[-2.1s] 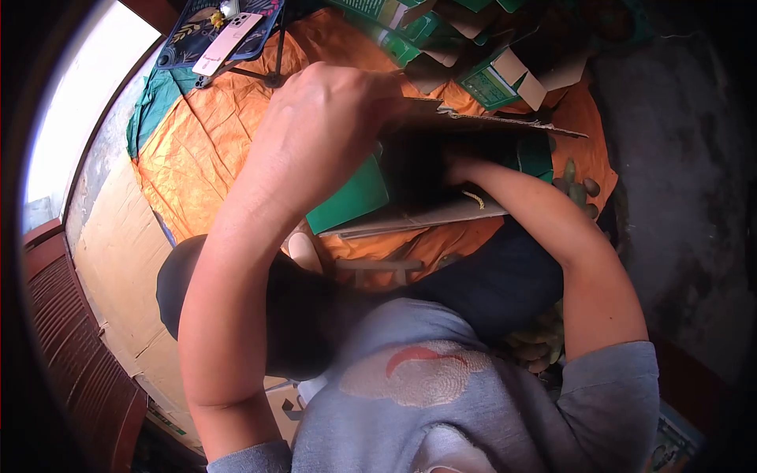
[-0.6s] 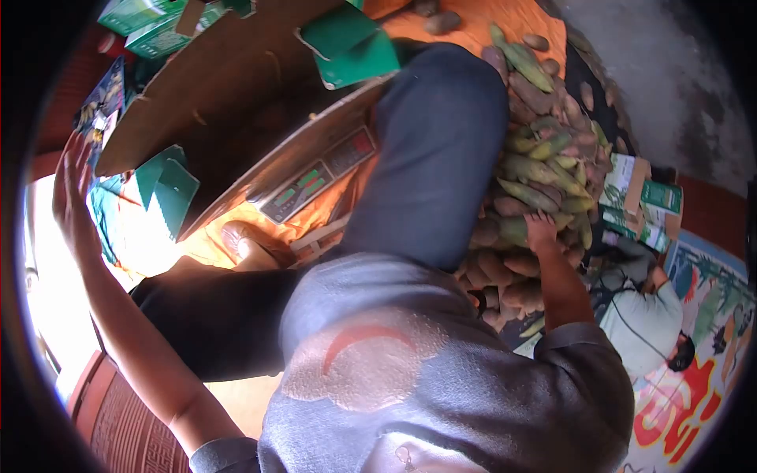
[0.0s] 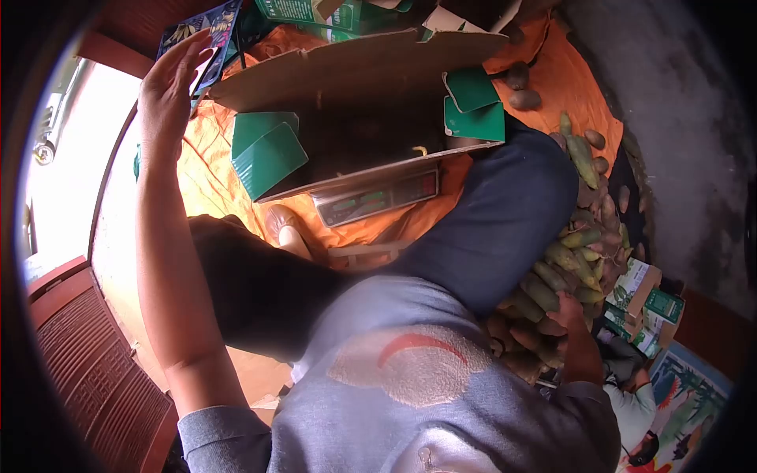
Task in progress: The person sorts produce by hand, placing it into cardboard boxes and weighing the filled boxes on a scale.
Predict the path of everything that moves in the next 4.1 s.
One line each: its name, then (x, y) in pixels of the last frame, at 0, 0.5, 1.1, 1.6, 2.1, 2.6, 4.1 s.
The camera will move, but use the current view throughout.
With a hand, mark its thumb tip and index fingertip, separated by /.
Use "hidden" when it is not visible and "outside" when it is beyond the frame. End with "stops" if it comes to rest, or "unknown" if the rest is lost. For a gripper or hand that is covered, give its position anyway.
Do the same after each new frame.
green cardboard box with worn flaps: (361, 124) (361, 124) (324, 116) (332, 123) (346, 135) (347, 133) (331, 119)
long green vegetable: (542, 293) (629, 148) hidden hidden hidden hidden hidden
thick brownish sweet potato: hidden hidden hidden hidden hidden (496, 295) (351, 139)
left hand: (193, 46)/(203, 33) (333, 151)/(324, 136) (208, 120)/(221, 100) (208, 127)/(220, 105) (207, 113)/(227, 96) (211, 115)/(229, 92) (205, 129)/(223, 94)
right hand: (550, 314)/(560, 294) (638, 192)/(653, 156) (339, 155)/(358, 128) (382, 82)/(362, 56) (581, 229)/(581, 218) (495, 267)/(511, 258) (364, 143)/(374, 119)

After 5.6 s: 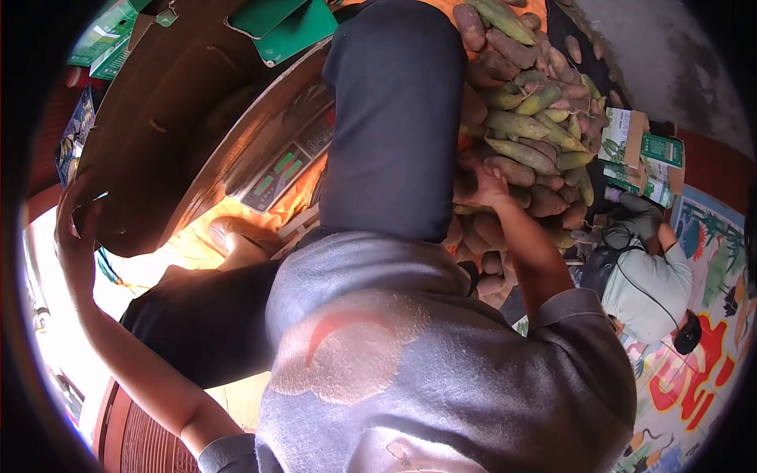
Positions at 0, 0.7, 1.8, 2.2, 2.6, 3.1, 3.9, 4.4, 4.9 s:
green cardboard box with worn flaps: (195, 124) (204, 108) (209, 113) (210, 105) (209, 109) (209, 109) (209, 109) (193, 107) (186, 113)
brown sweet potato: (470, 186) (486, 199) (334, 111) (247, 76) stops
long tapered green vegetable with stem: (520, 155) (520, 155) (520, 155) (520, 155) (520, 155) (518, 152) (533, 133) outside (195, 129)
left hand: (90, 207)/(83, 177) (87, 199)/(80, 164) (181, 229)/(188, 207) (171, 217)/(179, 198) (111, 183)/(121, 154) (52, 188)/(55, 158) (134, 180)/(139, 155) (132, 229)/(127, 220) (124, 252)/(115, 239)
right hand: (471, 199)/(475, 161) (476, 191)/(484, 155) (229, 84)/(193, 68) unknown

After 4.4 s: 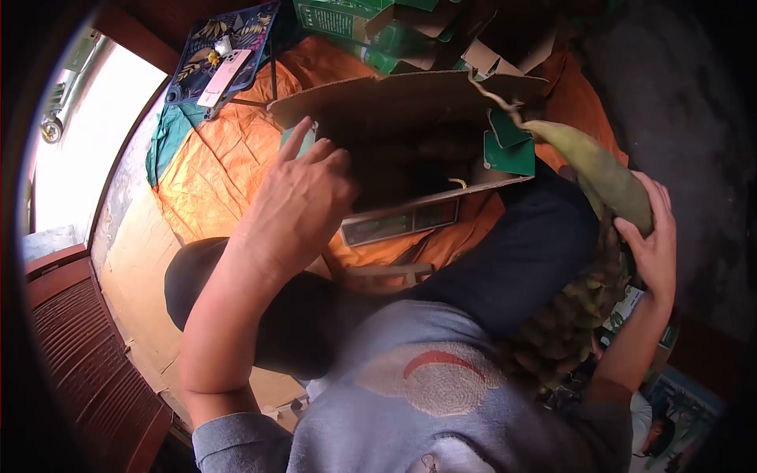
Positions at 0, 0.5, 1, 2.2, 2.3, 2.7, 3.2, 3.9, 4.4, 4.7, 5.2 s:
long tapered green vegetable with stem: (597, 168) (420, 170) (433, 183) stops
long green vegetable: (524, 323) (524, 323) (524, 323) (524, 323) (524, 323) (524, 323) (526, 324) (532, 318) (547, 284) stops
long yellow-green vegetable: hidden hidden hidden hidden hidden hidden hidden (521, 306) (521, 306) (503, 302) (552, 282)
left hand: (343, 205)/(342, 192) (322, 216)/(319, 196) (327, 209)/(327, 191) (143, 83)/(149, 77) (147, 83)/(149, 84) (170, 88)/(177, 68) (154, 81)/(165, 69) (141, 82)/(153, 61) (153, 90)/(157, 75) (152, 96)/(156, 80) (164, 77)/(169, 61)
right hand: (621, 221)/(637, 176) (453, 180)/(439, 145) (637, 148)/(637, 131) (543, 326)/(550, 317) (536, 338)/(548, 322) (531, 338)/(539, 327) (523, 336)/(536, 326) (526, 323)/(539, 320) (551, 308)/(565, 305) (489, 297)/(497, 293) (490, 300)/(504, 289)

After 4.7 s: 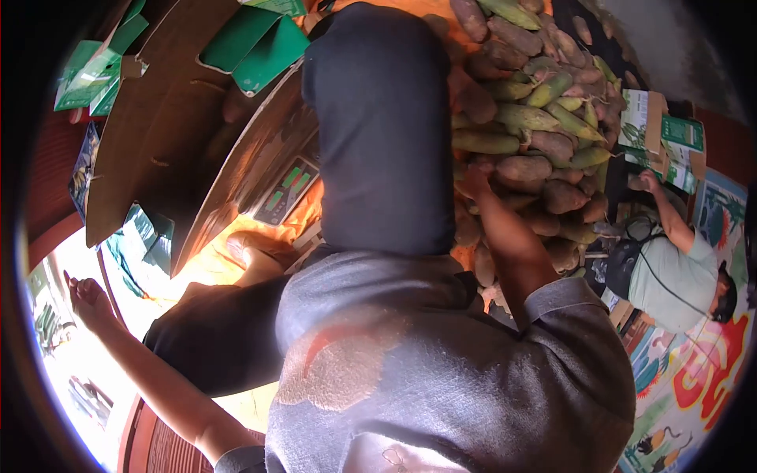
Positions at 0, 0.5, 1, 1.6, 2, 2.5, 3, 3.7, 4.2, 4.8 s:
green cardboard box with worn flaps: (195, 136) (195, 136) (195, 136) (161, 175) (165, 180) (165, 180) (165, 180) (167, 169) (121, 228) (168, 340)
long yellow-green vegetable: (462, 181) (484, 135) (529, 28) (164, 168) (181, 170) (181, 170) (181, 170) hidden hidden hidden
left hand: (72, 281)/(68, 269) (65, 272)/(60, 260) (125, 232)/(124, 216) (117, 260)/(113, 268) (116, 258)/(113, 256) (77, 262)/(73, 249) (74, 278)/(64, 263) (103, 204)/(100, 204) (84, 270)/(82, 274) (167, 411)/(172, 417)
right hand: (456, 178)/(465, 168) (453, 183)/(465, 162) (567, 54)/(589, 45) (168, 171)/(151, 136) outside outside outside (238, 137)/(232, 133) (131, 208)/(126, 208) (154, 335)/(156, 334)

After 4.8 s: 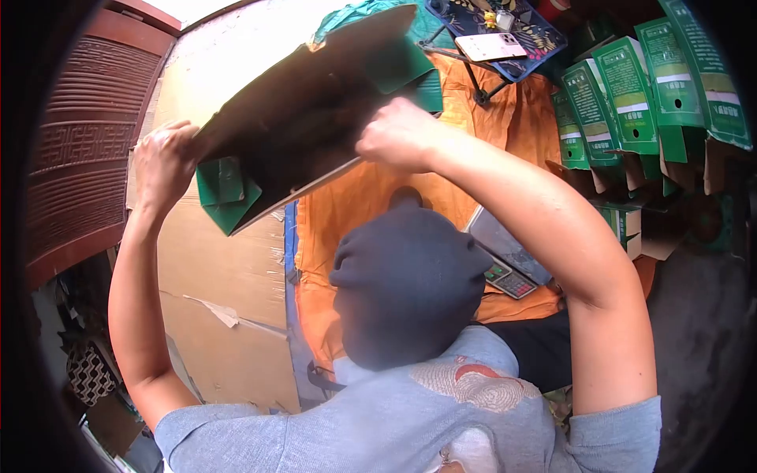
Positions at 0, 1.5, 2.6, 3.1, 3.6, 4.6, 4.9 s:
green cardboard box with worn flaps: (313, 124) (234, 204) (221, 315) (313, 336) stops
green cardboard box with brown interior: (639, 227) (639, 227) (639, 227) (639, 227) (644, 222) (638, 297) (578, 262)
left hand: (208, 136)/(192, 143) (322, 169)/(317, 156) (265, 308)/(261, 292) (394, 55)/(388, 17) (641, 221)/(646, 180) (641, 236)/(661, 192) (599, 193)/(585, 182)
right hand: (385, 148)/(386, 153) (642, 292)/(647, 278) (638, 315)/(646, 303) (647, 286)/(650, 283) (648, 244)/(642, 248) (704, 328)/(703, 315) (648, 294)/(645, 284)

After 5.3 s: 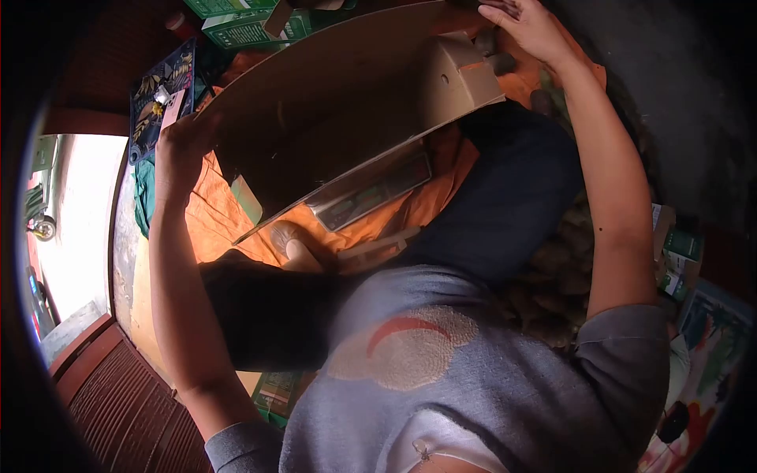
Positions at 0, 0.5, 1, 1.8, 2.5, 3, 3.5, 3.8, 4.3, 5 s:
green cardboard box with brown interior: (349, 124) (347, 128) (347, 128) (347, 128) (361, 146) (359, 150) (354, 121) stops
reddish-brown sweet potato: hidden (551, 254) (543, 252) (636, 128) hidden hidden hidden hidden hidden hidden
left hand: (214, 120)/(214, 118) (213, 111)/(211, 92) (139, 127)/(136, 109) (220, 91)/(218, 75) (235, 107)/(238, 109) (245, 99)/(243, 95) (131, 121)/(157, 113) (119, 151)/(142, 135) (115, 149)/(140, 132) (240, 106)/(237, 91)
right hand: (484, 7)/outside (576, 191)/(576, 183) (547, 263)/(556, 235) (629, 155)/(650, 130) (325, 175)/(318, 159) (330, 87)/(316, 78) (564, 169)/(564, 160) (524, 189)/(538, 178) (541, 191)/(549, 180) (540, 91)/(506, 16)

